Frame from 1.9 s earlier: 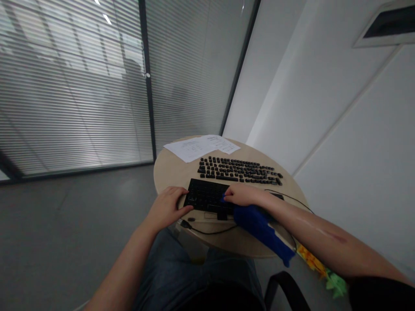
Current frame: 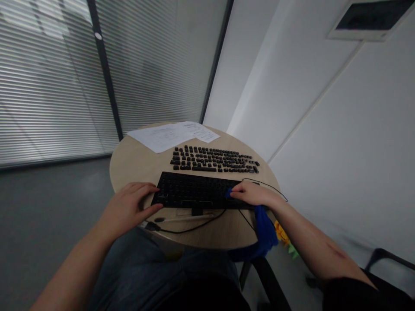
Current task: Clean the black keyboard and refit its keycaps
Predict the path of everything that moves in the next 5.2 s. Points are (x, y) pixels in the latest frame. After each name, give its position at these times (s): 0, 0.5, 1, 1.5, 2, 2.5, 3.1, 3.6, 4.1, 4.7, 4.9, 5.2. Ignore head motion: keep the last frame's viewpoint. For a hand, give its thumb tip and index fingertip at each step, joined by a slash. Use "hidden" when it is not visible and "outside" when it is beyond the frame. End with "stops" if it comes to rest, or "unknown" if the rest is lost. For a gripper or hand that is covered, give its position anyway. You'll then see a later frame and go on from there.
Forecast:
blue cleaning cloth: (263, 229) (265, 230) (275, 226) (276, 226) (279, 222) (277, 229) (279, 229) (271, 234) (271, 235) (271, 234) (271, 236) (267, 241)
right hand: (230, 195)/(240, 202) (239, 197)/(249, 203) (254, 196)/(262, 205) (256, 198)/(264, 204) (265, 197)/(271, 205) (261, 200)/(269, 209) (266, 202)/(272, 211) (246, 201)/(253, 211) (249, 202)/(256, 211) (252, 201)/(255, 209) (248, 200)/(251, 207) (247, 203)/(250, 208)

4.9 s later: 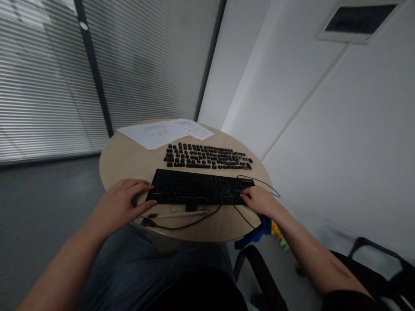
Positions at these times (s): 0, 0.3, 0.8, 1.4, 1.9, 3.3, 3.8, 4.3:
blue cleaning cloth: (263, 229) (258, 234) (261, 229) (259, 229) (259, 231) (253, 228) (248, 225) (220, 227)
right hand: (241, 196)/(244, 202) (240, 198)/(243, 203) (235, 197)/(240, 204) (230, 199)/(233, 206) (230, 196)/(232, 203) (215, 196)/(212, 200) (209, 187)/(202, 188) (160, 193)/(149, 196)

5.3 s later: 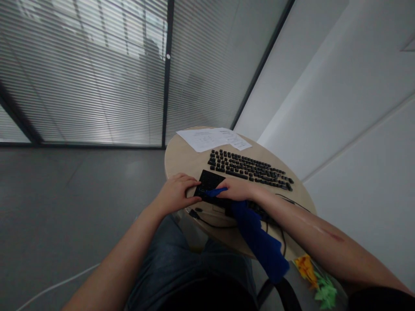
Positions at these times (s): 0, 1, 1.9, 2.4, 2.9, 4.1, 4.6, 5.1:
blue cleaning cloth: (257, 233) (266, 236) (272, 243) (262, 244) (260, 239) (273, 242) (277, 244) (281, 247)
right hand: (216, 197)/(219, 202) (252, 207)/(253, 212) (240, 193)/(233, 191) (202, 201)/(196, 198) (215, 203)/(209, 203) (267, 217)/(256, 217) (280, 222)/(269, 223) (293, 226)/(282, 229)

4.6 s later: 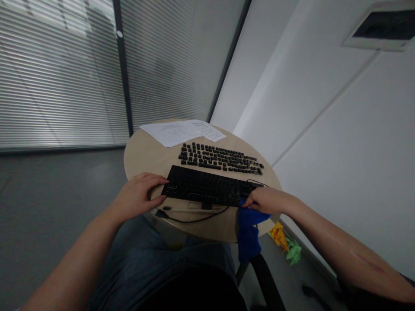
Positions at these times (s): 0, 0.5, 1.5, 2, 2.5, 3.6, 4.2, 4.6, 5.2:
blue cleaning cloth: (248, 228) (252, 230) (272, 226) (307, 197) (213, 189) (236, 187) stops
right hand: (250, 208)/(241, 210) (261, 210)/(253, 214) (285, 207)/(277, 207) (278, 158)/(274, 156) (177, 171)/(178, 172) (177, 189)/(175, 189) (186, 175)/(181, 171) (186, 176)/(183, 175) (184, 187)/(182, 187)

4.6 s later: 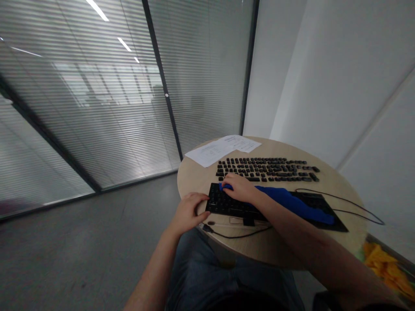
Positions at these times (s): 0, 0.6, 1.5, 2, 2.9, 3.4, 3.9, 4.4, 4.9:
blue cleaning cloth: (283, 198) (282, 197) (287, 198) (286, 197) (266, 198) (292, 199) (279, 199) (219, 188) (243, 190)
left hand: (208, 212)/(210, 200) (209, 212)/(210, 200) (208, 212)/(210, 200) (209, 212)/(210, 200) (209, 211)/(210, 199) (208, 205)/(209, 196) (225, 200)/(226, 186) (225, 205)/(224, 184) (226, 202)/(224, 181)
right hand: (225, 189)/(222, 188) (225, 199)/(223, 200) (228, 182)/(228, 185) (231, 195)/(227, 195) (238, 174)/(235, 176) (285, 180)/(280, 181) (287, 206)/(274, 201) (224, 192)/(220, 189) (250, 189)/(247, 188)

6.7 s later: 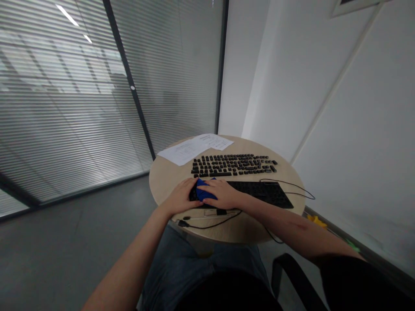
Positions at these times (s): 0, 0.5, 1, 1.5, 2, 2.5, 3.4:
blue cleaning cloth: (204, 191) (197, 186) (231, 185) (278, 184) (226, 186) (258, 186) (303, 197)
left hand: (201, 203)/(199, 179) (201, 201)/(200, 180) (202, 199)/(198, 177) (202, 198)/(198, 177) (201, 199)/(198, 178) (201, 199)/(198, 177) (192, 199)/(193, 181)
right hand: (203, 201)/(198, 188) (200, 189)/(194, 180) (234, 190)/(230, 184) (280, 188)/(276, 180) (228, 192)/(223, 182) (262, 188)/(257, 178) (309, 185)/(302, 184)

